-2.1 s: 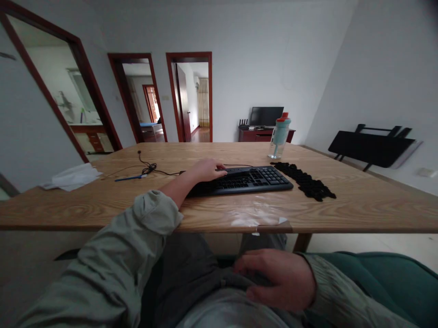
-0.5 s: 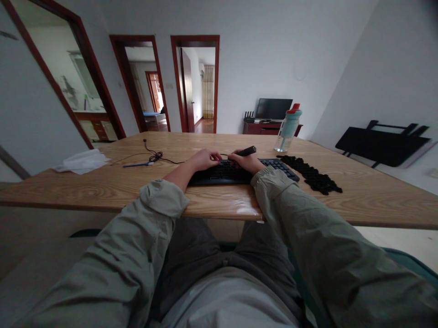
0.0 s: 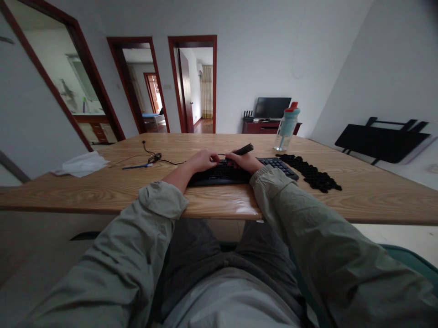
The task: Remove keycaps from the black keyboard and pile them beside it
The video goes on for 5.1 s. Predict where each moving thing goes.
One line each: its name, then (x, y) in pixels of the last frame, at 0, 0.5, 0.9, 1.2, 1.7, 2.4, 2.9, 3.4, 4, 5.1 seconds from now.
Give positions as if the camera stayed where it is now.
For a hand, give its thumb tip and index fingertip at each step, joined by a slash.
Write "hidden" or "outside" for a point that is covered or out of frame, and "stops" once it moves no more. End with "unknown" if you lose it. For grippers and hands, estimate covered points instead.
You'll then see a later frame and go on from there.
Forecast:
slim black prying tool: (242, 150) (240, 150) (237, 157) (232, 162) (231, 147) (228, 144) (234, 145) (230, 145) (231, 143) (233, 146)
right hand: (225, 155)/(226, 160) (225, 156)/(227, 159) (223, 161)/(226, 161) (221, 167)/(224, 166) (217, 160)/(223, 158) (217, 159)/(221, 160) (222, 157)/(225, 161) (219, 157)/(223, 162) (219, 149)/(219, 153) (218, 154)/(219, 160)

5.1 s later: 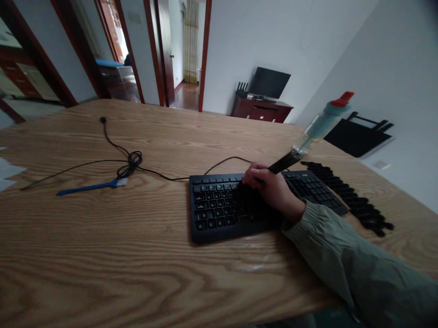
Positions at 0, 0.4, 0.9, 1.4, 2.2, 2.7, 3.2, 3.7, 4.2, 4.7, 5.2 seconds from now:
slim black prying tool: (282, 164) (282, 166) (276, 160) (277, 161) (277, 159) (278, 159) (268, 159) (270, 155) stops
right hand: (250, 170)/(251, 180) (254, 170)/(254, 177) (251, 165)/(247, 170) (252, 164)/(248, 172) (252, 164)/(248, 170) (253, 164)/(249, 171) (247, 169)/(250, 175) (248, 172)/(257, 180) (246, 168)/(255, 173) (247, 166)/(254, 177) (247, 167)/(251, 175)

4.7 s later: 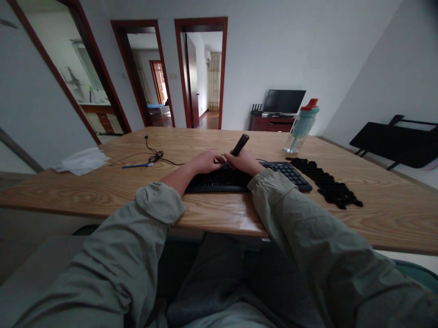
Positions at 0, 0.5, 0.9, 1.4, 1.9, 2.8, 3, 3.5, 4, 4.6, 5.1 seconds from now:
slim black prying tool: (239, 147) (239, 147) (237, 147) (241, 149) (240, 160) (237, 148) (238, 149) (237, 147) (236, 146) (239, 144) (246, 163)
right hand: (224, 156)/(229, 163) (224, 156)/(229, 163) (228, 147)/(232, 152) (231, 153)/(235, 158) (229, 165)/(234, 165) (220, 162)/(224, 158) (221, 161)/(227, 160) (221, 160)/(224, 161) (224, 144)/(226, 150) (226, 149)/(226, 154) (231, 165)/(233, 167)

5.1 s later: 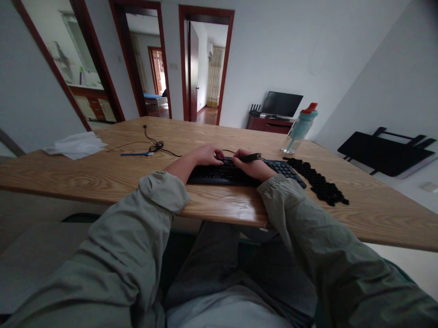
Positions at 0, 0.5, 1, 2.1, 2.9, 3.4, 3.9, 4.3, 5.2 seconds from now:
slim black prying tool: (247, 159) (240, 161) (241, 146) (237, 142) (250, 141) (267, 141) (268, 142) (266, 143) (267, 147)
left hand: (221, 164)/(224, 160) (220, 163)/(224, 161) (219, 163)/(225, 162) (222, 164)/(225, 164) (229, 157)/(228, 158) (245, 156)/(244, 153) (244, 153)/(241, 151) (243, 153)/(239, 150) (238, 149)/(237, 146)
right hand: (232, 159)/(234, 162) (227, 162)/(231, 164) (224, 156)/(232, 158) (222, 156)/(227, 159) (232, 152)/(233, 158) (245, 146)/(244, 151) (244, 144)/(244, 149) stops

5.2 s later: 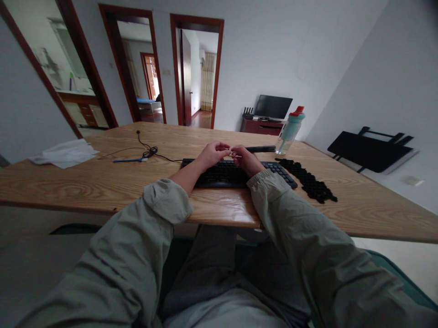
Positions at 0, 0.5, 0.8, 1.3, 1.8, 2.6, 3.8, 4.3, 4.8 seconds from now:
slim black prying tool: (259, 149) (259, 151) (247, 171) (236, 176) (236, 176) (236, 176) (236, 176) (236, 176) (239, 181)
black keycap: hidden hidden hidden hidden (267, 182) hidden (319, 201) stops
left hand: (231, 152)/(230, 149) (223, 145)/(220, 141) (218, 145)/(212, 143) (234, 159)/(233, 156) (258, 189)/(257, 179) (208, 259)/(215, 249) (236, 274)/(239, 273) (236, 281)/(241, 284) (241, 182)/(254, 174)
right hand: (234, 148)/(234, 151) (235, 153)/(236, 155) (244, 164)/(240, 160) (242, 167)/(235, 154) (268, 188)/(265, 183) unknown

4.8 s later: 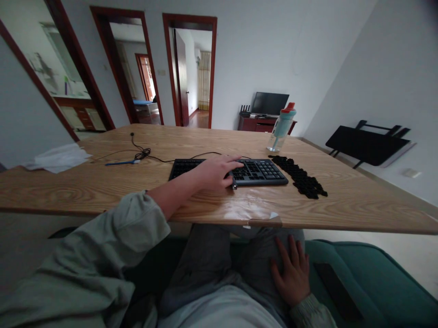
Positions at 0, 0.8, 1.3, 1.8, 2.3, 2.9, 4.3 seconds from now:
slim black prying tool: (233, 180) (213, 135) (238, 146) (230, 152) (229, 153) (225, 151) (221, 147)
left hand: (231, 181)/(243, 173) (206, 142)/(208, 141) (198, 151)/(196, 157) (199, 159)/(193, 166) (203, 168)/(205, 166) stops
right hand: (274, 260)/(279, 239) (227, 155)/(224, 154) (229, 141)/(232, 153) (221, 148)/(222, 153) (218, 152)/(220, 159) (215, 148)/(219, 159) (206, 154)/(214, 161)

